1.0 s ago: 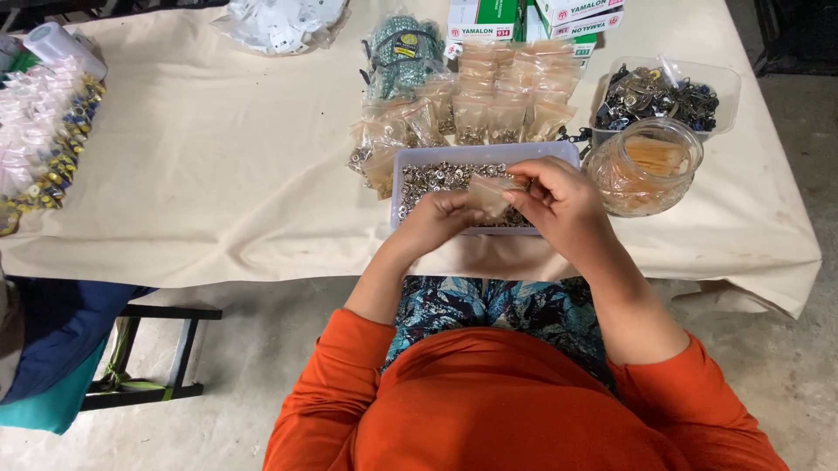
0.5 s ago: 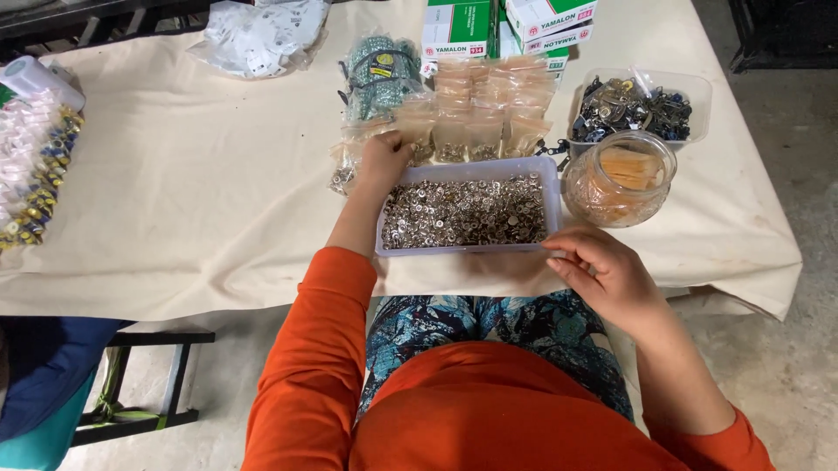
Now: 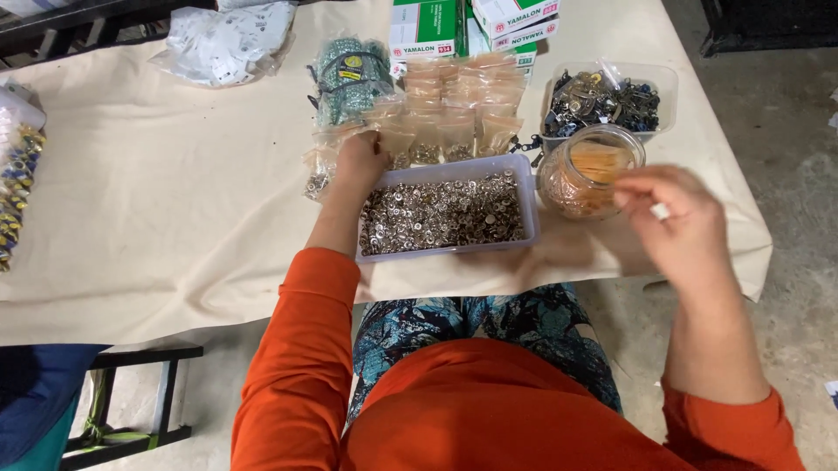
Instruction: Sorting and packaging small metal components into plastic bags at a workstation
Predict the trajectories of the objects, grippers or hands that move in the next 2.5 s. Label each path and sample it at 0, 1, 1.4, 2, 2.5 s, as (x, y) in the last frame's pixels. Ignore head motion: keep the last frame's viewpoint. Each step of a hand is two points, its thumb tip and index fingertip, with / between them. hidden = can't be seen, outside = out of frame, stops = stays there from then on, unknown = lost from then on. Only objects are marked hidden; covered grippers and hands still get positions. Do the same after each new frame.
small plastic bag of metal parts: (392, 144) (361, 164) stops
small empty plastic bag: hidden (554, 164) (440, 266) (465, 275) (466, 286)
left hand: (384, 156)/(383, 144) (448, 231)/(462, 199) (438, 243)/(454, 253) (467, 263)/(469, 256) (466, 288)/(480, 271)
right hand: (623, 202)/(618, 190) (596, 176)/(596, 168) (457, 310)/(453, 309) (469, 267)/(463, 250) (475, 290)/(478, 287)

